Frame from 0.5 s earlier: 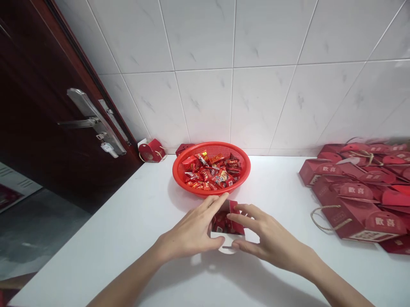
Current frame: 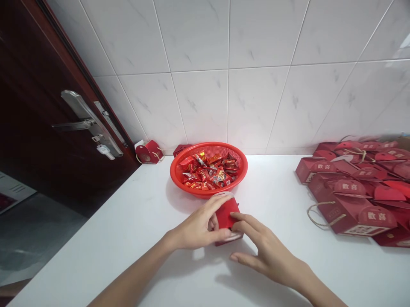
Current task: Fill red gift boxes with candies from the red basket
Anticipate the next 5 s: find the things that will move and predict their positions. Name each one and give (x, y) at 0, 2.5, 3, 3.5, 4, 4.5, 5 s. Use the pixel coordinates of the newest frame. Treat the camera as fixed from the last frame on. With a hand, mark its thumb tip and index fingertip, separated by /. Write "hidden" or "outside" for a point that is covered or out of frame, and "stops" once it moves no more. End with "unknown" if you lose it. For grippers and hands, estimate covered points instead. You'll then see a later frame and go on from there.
red gift box with rope handle: (149, 153) (149, 153) (149, 151) (141, 136) (233, 213) (232, 217) (221, 216)
left hand: (231, 233)/(234, 195) (160, 164)/(162, 161) (153, 151)/(149, 146) (120, 137)/(118, 134) (227, 226)/(236, 233) (221, 218)/(229, 205) (207, 210)/(211, 204)

